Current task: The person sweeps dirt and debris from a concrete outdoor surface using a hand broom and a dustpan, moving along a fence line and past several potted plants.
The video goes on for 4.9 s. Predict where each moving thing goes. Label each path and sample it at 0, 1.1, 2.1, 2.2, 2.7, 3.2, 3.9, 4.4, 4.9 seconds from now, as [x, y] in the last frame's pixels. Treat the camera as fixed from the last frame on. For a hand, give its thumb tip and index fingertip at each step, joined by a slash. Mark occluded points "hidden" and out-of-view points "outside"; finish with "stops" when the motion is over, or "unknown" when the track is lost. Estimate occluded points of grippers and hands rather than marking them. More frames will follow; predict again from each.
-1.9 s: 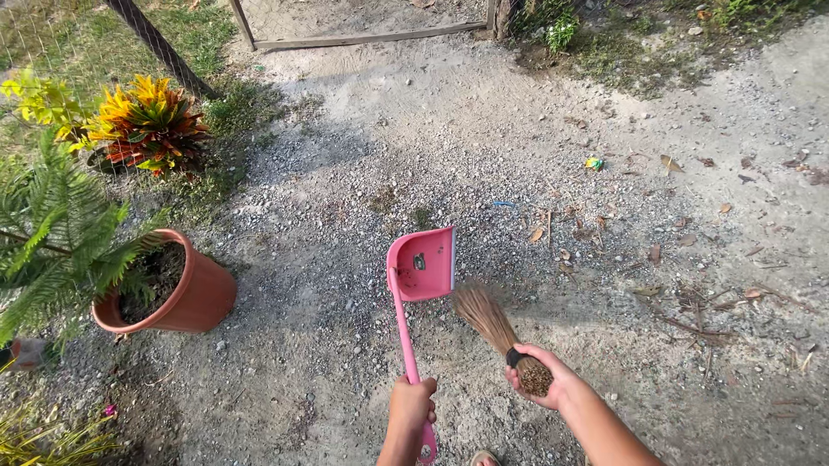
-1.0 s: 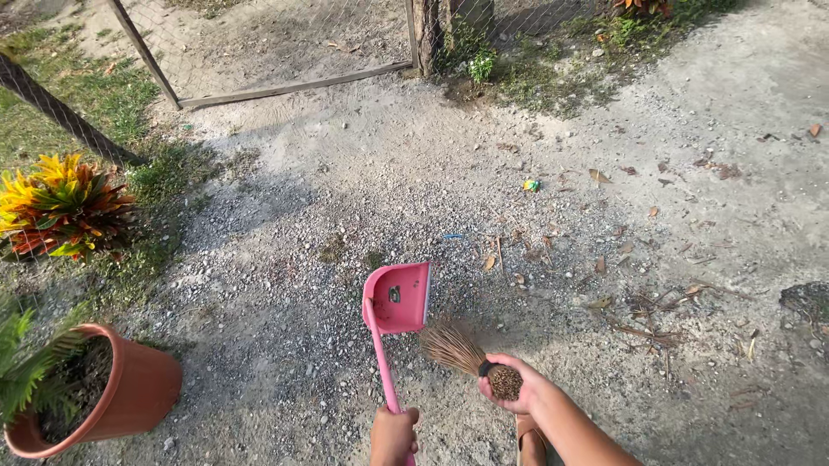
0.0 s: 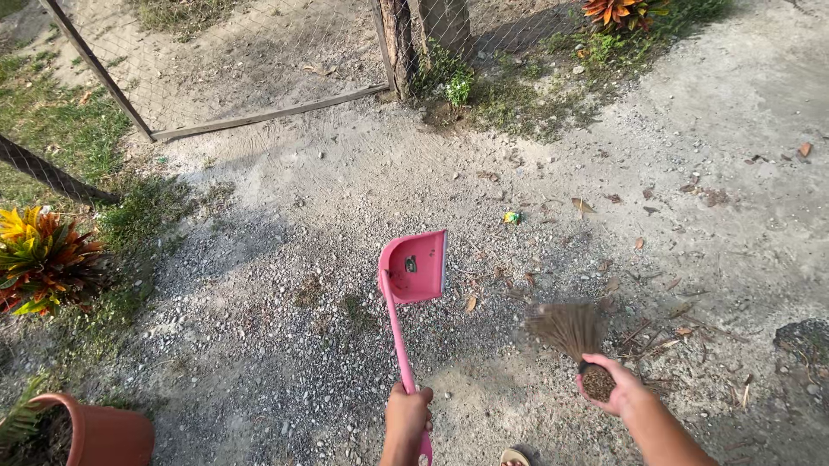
pink long-handled dustpan: [411, 272] [369, 226] [376, 208] [378, 208] [388, 202] [418, 188] [469, 160] [470, 147] [451, 141]
brown stick hand broom: [578, 343] [483, 307] [400, 279] [429, 286] [436, 267] [462, 275] [558, 293] [485, 252] [591, 243]
left hand: [429, 392]/[418, 389] [368, 329]/[359, 326] [361, 306]/[352, 304] [363, 308]/[352, 304] [372, 306]/[360, 303] [405, 283]/[392, 283] [456, 249]/[448, 251] [462, 235]/[453, 238] [437, 227]/[429, 228]
right hand: [581, 356]/[581, 367] [473, 329]/[471, 343] [408, 285]/[410, 295] [414, 296]/[416, 305] [443, 281]/[442, 285] [485, 303]/[481, 285] [575, 300]/[572, 316] [500, 281]/[502, 284] [556, 258]/[560, 269]

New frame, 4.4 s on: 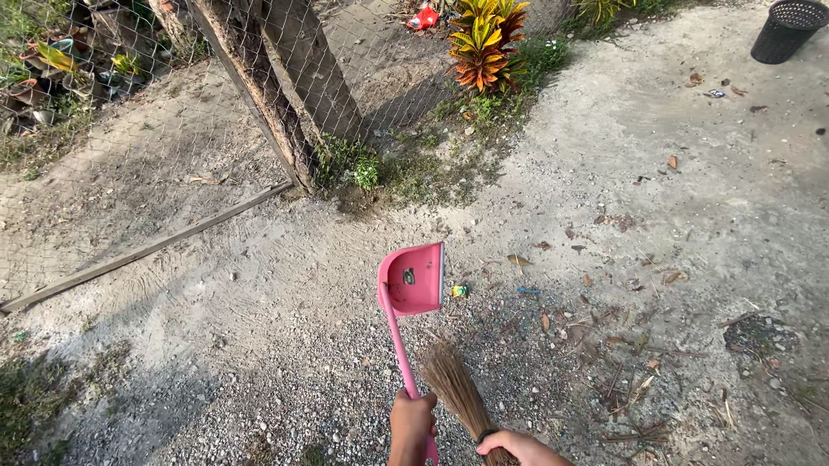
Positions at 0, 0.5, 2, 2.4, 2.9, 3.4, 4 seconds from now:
pink long-handled dustpan: [409, 282] [385, 276] [367, 207] [378, 206] [382, 195] [387, 177] [383, 154]
brown stick hand broom: [462, 399] [563, 344] [521, 295] [424, 296] [540, 264] [428, 261] [431, 233]
left hand: [434, 395]/[423, 397] [401, 388]/[390, 388] [359, 312]/[351, 311] [378, 300]/[369, 300] [391, 286]/[383, 289] [390, 262]/[380, 264] [377, 227]/[371, 231]
right hand: [493, 439]/[493, 432] [536, 372]/[541, 380] [501, 305]/[505, 311] [433, 313]/[435, 324] [518, 281]/[520, 287] [441, 264]/[442, 279] [434, 250]/[434, 261]

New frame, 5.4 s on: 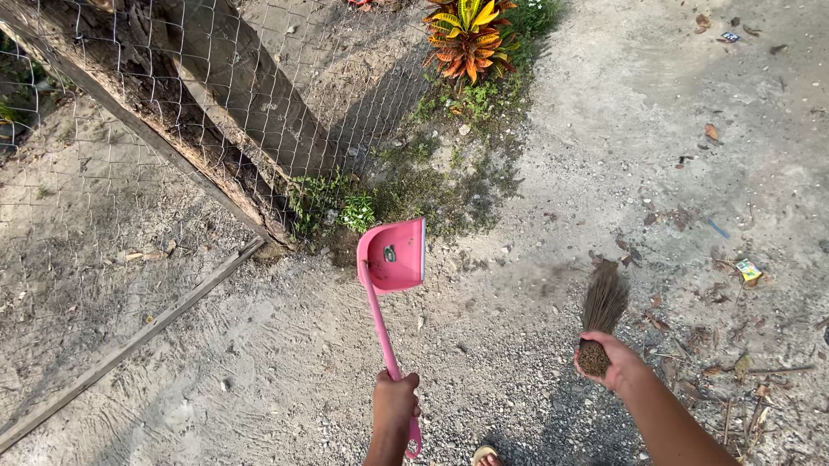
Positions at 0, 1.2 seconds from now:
pink long-handled dustpan: [390, 259] [405, 219]
brown stick hand broom: [601, 315] [512, 327]
left hand: [417, 377]/[405, 378] [443, 329]/[428, 332]
right hand: [580, 336]/[583, 342] [522, 350]/[527, 357]

